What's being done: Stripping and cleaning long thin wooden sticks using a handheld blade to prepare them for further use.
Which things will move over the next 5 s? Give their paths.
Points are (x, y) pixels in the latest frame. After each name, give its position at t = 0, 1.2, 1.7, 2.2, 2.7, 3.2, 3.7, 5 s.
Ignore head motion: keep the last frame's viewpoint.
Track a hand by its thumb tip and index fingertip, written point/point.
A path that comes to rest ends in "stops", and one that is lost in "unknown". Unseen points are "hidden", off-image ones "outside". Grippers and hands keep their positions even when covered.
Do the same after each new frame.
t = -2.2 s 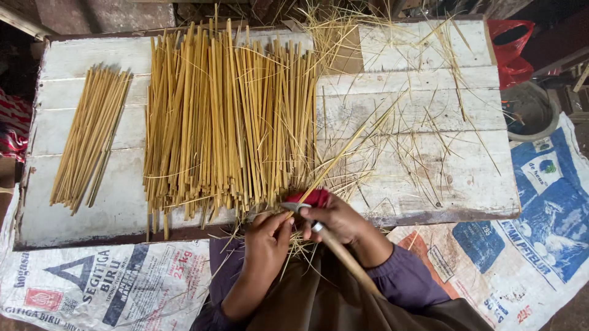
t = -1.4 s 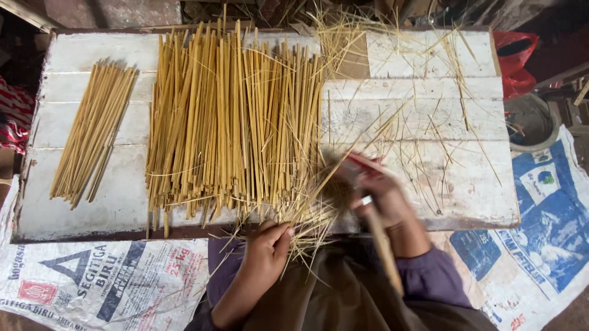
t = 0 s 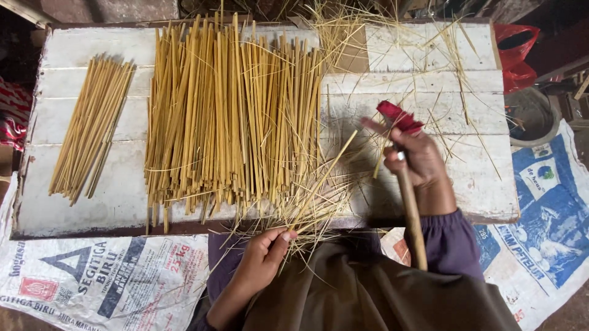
knife with long wooden handle: (408, 190) (331, 249) (337, 242) (340, 237) (339, 239) (338, 238) (344, 232) (372, 216)
thin wooden stick: (323, 182) (314, 193) (320, 187) (324, 180) (316, 182) (319, 180) (315, 184) (319, 190)
left hand: (288, 236)/(297, 232) (296, 232)/(297, 228) (294, 229)/(292, 226) (295, 221)/(291, 221) (286, 225)/(283, 227) (285, 217)/(284, 217) (280, 218)/(280, 216) (286, 235)/(290, 227)
right hand: (391, 135)/(380, 110) (302, 226)/(292, 223) (313, 213)/(296, 188) (317, 202)/(298, 179) (306, 207)/(288, 193) (307, 207)/(290, 191) (316, 199)/(297, 179) (345, 175)/(332, 167)

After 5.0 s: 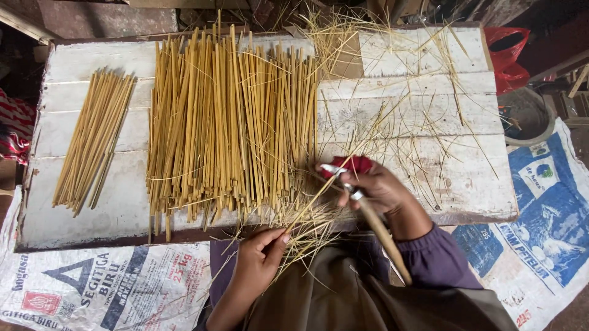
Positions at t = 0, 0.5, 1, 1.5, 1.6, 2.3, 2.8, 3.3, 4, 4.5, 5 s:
knife with long wooden handle: (371, 218) (351, 230) (349, 232) (337, 236) (367, 215) (377, 213) (409, 219) (408, 233) (448, 226) (410, 236) (391, 234)
thin wooden stick: (318, 194) (320, 188) (319, 189) (316, 186) (314, 192) (314, 194) (316, 177) hidden hidden hidden (321, 197)
bunch of thin wood shavings: (306, 230) (306, 230) (306, 230) (306, 230) (306, 230) (306, 230) (306, 230) (309, 223) (373, 88) (344, 77) (344, 77)
left hand: (287, 240)/(290, 231) (289, 236)/(290, 230) (288, 234)/(288, 234) (284, 222)/(284, 223) (280, 231)/(278, 232) (271, 232)/(270, 229) (293, 205)/(301, 204) (289, 229)/(290, 218) (385, 113)/(372, 110) (333, 135)/(328, 113) (239, 231)/(244, 207)
right hand: (343, 178)/(330, 171) (321, 198)/(306, 191) (320, 202)/(299, 190) (307, 207)/(289, 194) (341, 173)/(340, 170) (350, 171)/(337, 164) (396, 168)/(389, 155) (390, 182)/(382, 182) (452, 178)/(450, 154) (401, 187)/(392, 165) (377, 184)/(371, 183)

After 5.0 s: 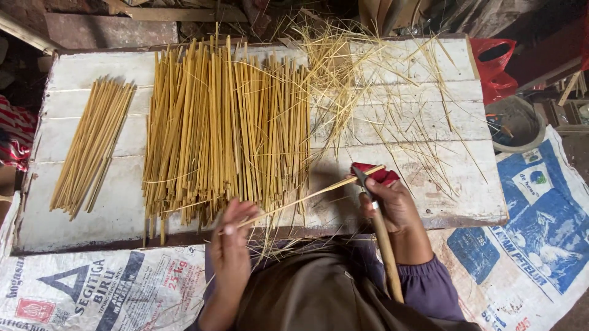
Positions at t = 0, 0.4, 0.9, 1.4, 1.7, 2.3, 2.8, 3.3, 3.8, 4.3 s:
knife with long wooden handle: (381, 232) (333, 252) (398, 208) (355, 232) (371, 214) (328, 253) (362, 221) (371, 215) (326, 257) (328, 245)
left hand: (230, 227)/(236, 204) (286, 230)/(286, 222) (277, 238)/(278, 234) (284, 234)/(287, 232) (287, 236)/(290, 236) (288, 240)/(294, 226) (285, 245)/(289, 239) (279, 245)/(283, 235) (280, 239)/(282, 233) (275, 240)/(275, 237)
right hand: (366, 183)/(361, 182) (302, 218)/(290, 206) (385, 148)/(374, 134) (329, 191)/(318, 163) (349, 167)/(331, 150) (301, 227)/(286, 218) (335, 177)/(316, 163) (350, 169)/(336, 150) (296, 230)/(281, 215) (301, 215)/(287, 200)

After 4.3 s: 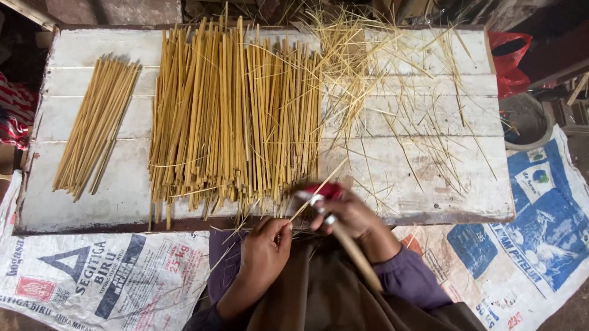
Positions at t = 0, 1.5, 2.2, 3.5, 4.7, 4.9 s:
knife with long wooden handle: (341, 235) (327, 242) (352, 223) (324, 246) (363, 219) (367, 216)
left hand: (287, 228)/(287, 225) (286, 214)/(282, 218) (278, 216)/(274, 221) (284, 226)/(290, 218) (279, 236)/(285, 230) (279, 231)/(282, 227)
right hand: (315, 205)/(300, 188) (301, 211)/(287, 201) (327, 186)/(316, 178) (296, 218)/(280, 209) (337, 177)/(324, 163) (343, 173)/(326, 153)

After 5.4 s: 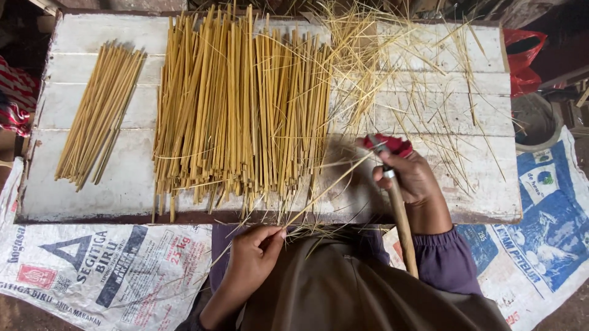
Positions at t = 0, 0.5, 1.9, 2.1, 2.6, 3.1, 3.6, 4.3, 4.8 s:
knife with long wooden handle: (398, 204) (390, 213) (366, 211) (377, 195) (227, 152) (289, 203) (414, 226) (446, 238) (427, 236)
thin wooden stick: (328, 189) (324, 193) (306, 194) (287, 187) (129, 117) hidden hidden hidden hidden
bunch of thin wood shavings: (358, 63) (358, 63) (358, 63) (358, 63) (358, 63) (358, 63) (358, 63) (366, 54) (359, 6)
left hand: (283, 237)/(286, 230) (284, 237)/(288, 235) (262, 235)/(263, 234) (240, 235)/(242, 233) (122, 160)/(118, 157) (104, 149)/(80, 138) (336, 189)/(333, 166) (361, 99)/(359, 96) (333, 86)/(328, 85)
right hand: (381, 155)/(370, 141) (371, 166)/(357, 152) (344, 175)/(330, 160) (361, 147)/(353, 149) (164, 113)/(146, 102) (255, 162)/(236, 131) (411, 176)/(406, 151) (450, 193)/(448, 168) (425, 196)/(420, 179)

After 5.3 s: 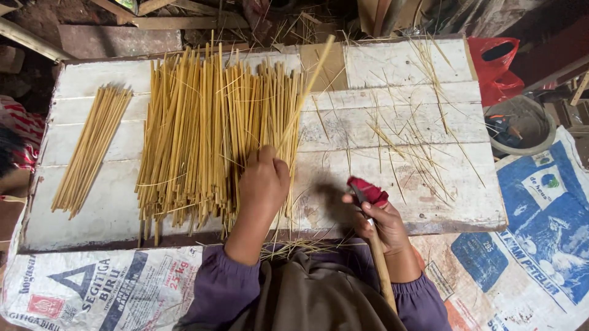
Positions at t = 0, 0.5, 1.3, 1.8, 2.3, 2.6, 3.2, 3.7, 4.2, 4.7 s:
knife with long wooden handle: (376, 248) (382, 242) (369, 231) (348, 245) (324, 256) (386, 218) (351, 242) (337, 248) (322, 253) (366, 225)
thin wooden stick: (303, 97) (358, 188) (307, 197) (310, 197) (308, 202) (312, 211) (309, 204) (306, 203) (307, 201) (303, 206)
left hand: (279, 164)/(276, 158) (306, 211)/(294, 178) (275, 244)/(278, 241) (281, 245)/(285, 239) (278, 245)/(282, 237) (275, 254)/(278, 244) (276, 247)/(276, 246) (272, 246)/(276, 237) (275, 246)/(278, 238) (267, 249)/(270, 242)
right hand: (364, 206)/(355, 185) (371, 190)/(367, 185) (346, 179)/(341, 156) (322, 206)/(315, 174) (299, 227)/(287, 202) (368, 163)/(358, 152) (326, 202)/(322, 170) (310, 211)/(298, 184) (298, 220)/(289, 223) (347, 172)/(339, 158)

